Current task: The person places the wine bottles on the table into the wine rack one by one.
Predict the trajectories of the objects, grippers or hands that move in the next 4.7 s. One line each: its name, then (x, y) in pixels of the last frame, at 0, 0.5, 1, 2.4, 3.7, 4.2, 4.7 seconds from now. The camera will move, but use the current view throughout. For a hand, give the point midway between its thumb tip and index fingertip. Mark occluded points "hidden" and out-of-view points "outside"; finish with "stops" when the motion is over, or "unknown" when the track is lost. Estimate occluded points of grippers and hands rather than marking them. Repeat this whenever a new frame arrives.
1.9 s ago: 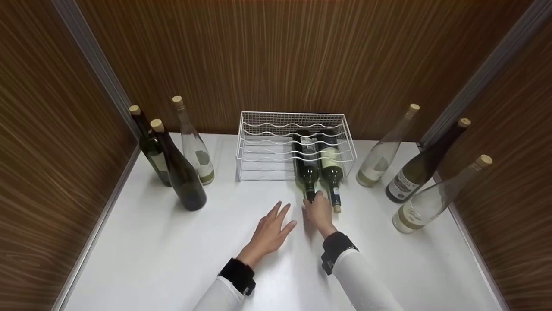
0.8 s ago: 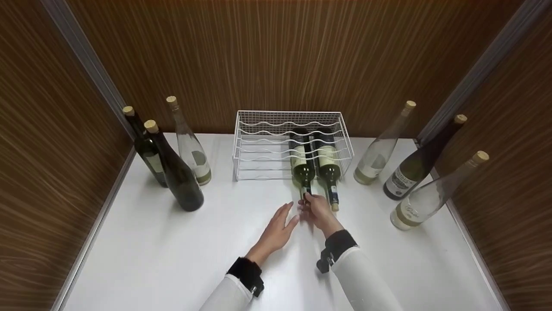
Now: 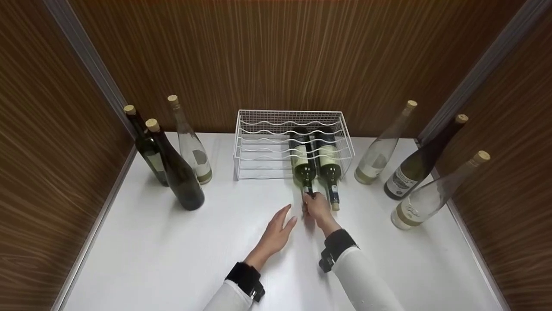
right hand: (309, 196) (309, 193) (311, 192) (318, 194) (400, 207) (425, 209) (429, 197)

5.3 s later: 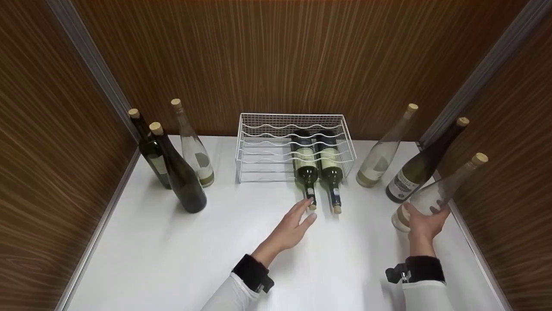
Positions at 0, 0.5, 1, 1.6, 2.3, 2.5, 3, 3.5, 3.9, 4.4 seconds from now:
clear glass bottle with white and gold label: (432, 197) (421, 194) (395, 188) (359, 195) (340, 207) (339, 208) (335, 210) (331, 209) (325, 210) (316, 204)
left hand: (317, 204) (315, 201) (308, 194) (297, 184) (304, 196) (309, 211) (312, 229) (309, 230) (303, 231) (293, 233)
right hand: (428, 198) (417, 194) (397, 194) (374, 198) (355, 203) (353, 205) (347, 206) (343, 203) (336, 204) (327, 202)

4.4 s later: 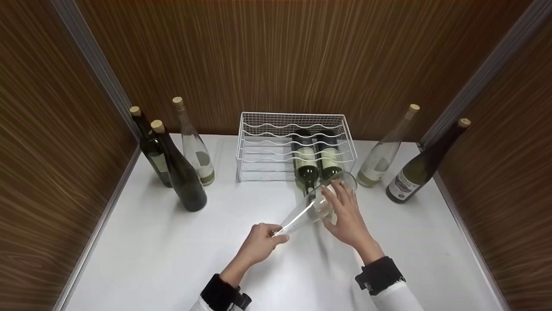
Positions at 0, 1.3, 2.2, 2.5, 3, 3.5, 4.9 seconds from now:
clear glass bottle with white and gold label: (317, 204) (270, 200) (268, 188) (273, 182) (277, 175) (278, 170) (279, 167)
left hand: (293, 232) (257, 236) (264, 224) (271, 218) (278, 209) (279, 203) (285, 193)
right hand: (327, 201) (310, 205) (300, 208) (297, 210) stops

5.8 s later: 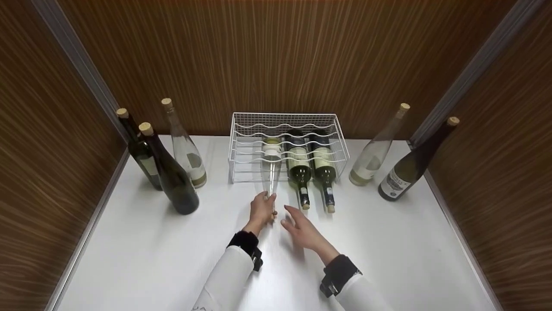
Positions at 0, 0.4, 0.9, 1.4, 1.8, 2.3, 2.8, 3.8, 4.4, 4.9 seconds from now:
left hand: (277, 190) (278, 191) (277, 191) (276, 190) (274, 190) (271, 192) (271, 195) (286, 204) (292, 211) (292, 210)
right hand: (288, 210) (289, 211) (289, 211) (289, 211) (290, 212) (289, 212) (296, 209) (331, 201) (375, 187) (411, 178)

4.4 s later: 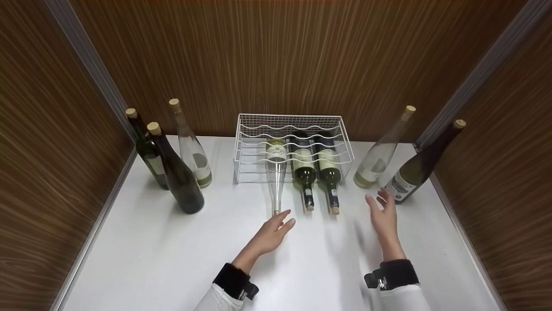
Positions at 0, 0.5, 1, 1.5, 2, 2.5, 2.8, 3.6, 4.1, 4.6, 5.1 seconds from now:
tall dark tapered bottle with white printed label: (417, 169) (417, 169) (418, 169) (417, 169) (415, 170) (411, 173) (409, 176) (389, 181) (372, 182) (360, 196) (353, 205)
left hand: (296, 212) (296, 211) (302, 206) (312, 206) (317, 206) (320, 204) (320, 202) (313, 186) (311, 182) (307, 180) (317, 195)
right hand: (380, 189) (416, 181) (428, 167) (430, 157) (429, 157) (421, 162) (418, 163) (391, 171) (371, 179) (349, 191) (337, 202)

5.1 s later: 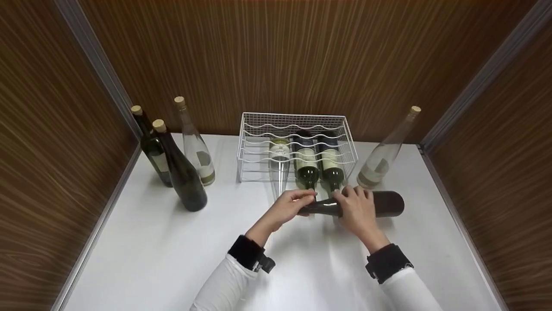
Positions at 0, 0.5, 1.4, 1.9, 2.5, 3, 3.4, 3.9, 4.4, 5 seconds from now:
tall dark tapered bottle with white printed label: (356, 205) (353, 205) (347, 200) (337, 195) (320, 191) (300, 192) (279, 197) (259, 201) (247, 201) (247, 191)
left hand: (320, 194) (317, 224) (313, 226) (307, 223) (294, 221) (275, 224) (254, 231) (236, 238) (231, 239) (241, 229)
right hand: (340, 202) (334, 206) (330, 203) (325, 200) (330, 196) (332, 197) (327, 197) (310, 201) (301, 201) (299, 203)

